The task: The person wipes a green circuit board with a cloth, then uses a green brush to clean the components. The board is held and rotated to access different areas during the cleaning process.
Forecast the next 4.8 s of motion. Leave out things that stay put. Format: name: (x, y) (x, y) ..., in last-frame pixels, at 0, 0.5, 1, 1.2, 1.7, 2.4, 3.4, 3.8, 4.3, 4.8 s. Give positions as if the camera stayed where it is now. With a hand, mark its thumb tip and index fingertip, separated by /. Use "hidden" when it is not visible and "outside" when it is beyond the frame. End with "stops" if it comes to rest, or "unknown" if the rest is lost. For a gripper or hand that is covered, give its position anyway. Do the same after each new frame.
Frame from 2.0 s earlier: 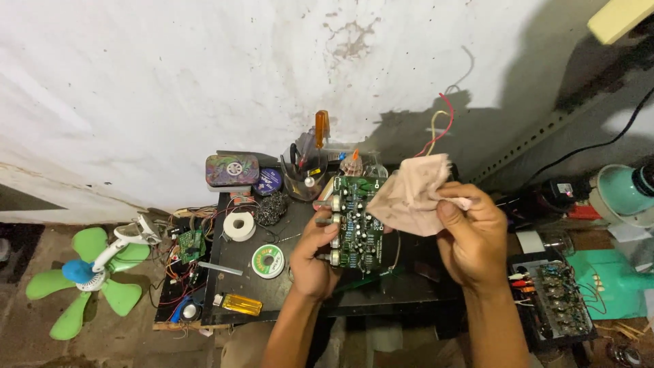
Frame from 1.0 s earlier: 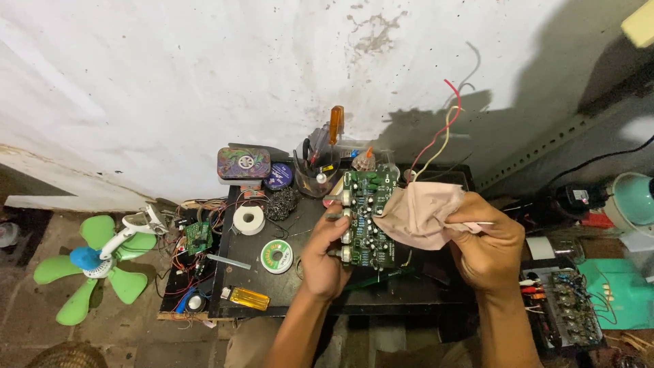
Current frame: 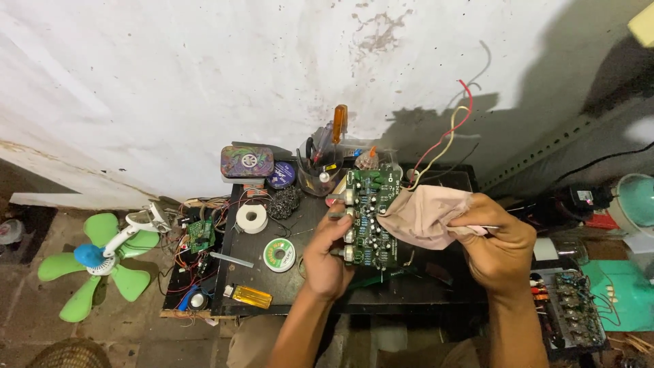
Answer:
green circuit board with wires: (372, 219) (367, 218) (364, 216) (364, 216) (361, 216) (360, 216) (341, 206) (304, 189) (310, 190) (319, 198)
pale pink cloth: (426, 216) (439, 212) (420, 223) (414, 224) (407, 225) (421, 233) (464, 219) (382, 238) (342, 234) (371, 246)
green toothbrush: (382, 277) (382, 277) (382, 277) (382, 277) (382, 277) (382, 277) (382, 277) (382, 277) (382, 277) (367, 294)
left hand: (340, 223)/(340, 204) (341, 219)/(349, 205) (343, 233)/(340, 223) (343, 233)/(339, 223) (340, 233)/(337, 225) (339, 234)/(334, 225) (320, 224)/(319, 218) (274, 205)/(276, 180) (275, 205)/(276, 183) (297, 209)/(299, 191)
right hand: (446, 228)/(452, 228) (465, 224)/(471, 224) (454, 233)/(460, 231) (447, 235)/(454, 233) (437, 236)/(442, 234) (454, 239)/(460, 235) (501, 220)/(501, 210) (404, 237)/(400, 226) (369, 247)/(372, 232) (387, 289)/(383, 288)

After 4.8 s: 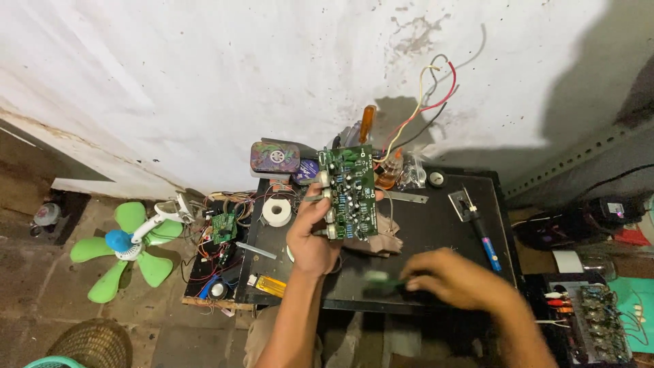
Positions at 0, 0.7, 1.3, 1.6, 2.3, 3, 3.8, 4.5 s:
green circuit board with wires: (347, 193) (380, 208) (378, 208) (376, 207) (370, 202) (374, 203) (386, 208) (332, 181)
green toothbrush: (401, 281) (451, 227) (456, 226) (445, 225) (426, 238) (451, 249) (419, 238) (425, 207)
left hand: (325, 202)/(328, 186) (358, 218)/(360, 212) (355, 218)/(360, 210) (352, 219)/(356, 210) (349, 204)/(360, 187) (352, 219)/(347, 203) (340, 197)/(367, 196) (279, 175)/(322, 154)
right hand: (409, 287)/(404, 286) (450, 240)/(444, 231) (454, 238)/(451, 233) (448, 239)/(446, 234) (442, 253)/(436, 244) (413, 255)/(415, 237) (394, 248)/(397, 237) (428, 229)/(429, 229)

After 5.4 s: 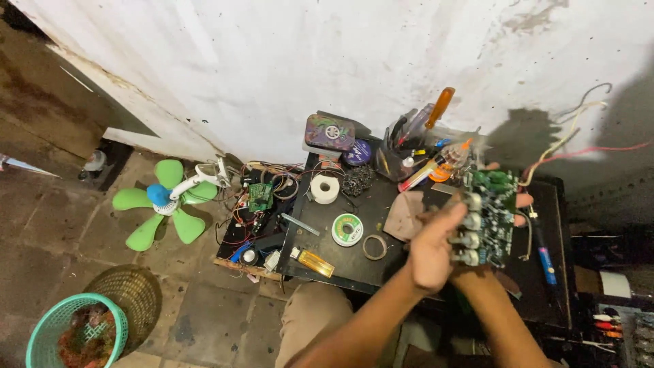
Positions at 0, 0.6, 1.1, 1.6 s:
green circuit board with wires: (486, 218) (393, 161) (415, 170) (402, 174)
pale pink cloth: (405, 216) (443, 226) (396, 265) (396, 265)
green toothbrush: (479, 245) (476, 276) hidden hidden
left hand: (464, 210)/(497, 172) (348, 175)/(361, 161) (365, 168)/(415, 130) (376, 192)/(345, 162)
right hand: (427, 225)/(427, 222) (450, 221)/(446, 218) (418, 218)/(424, 215) (420, 223)/(424, 217)

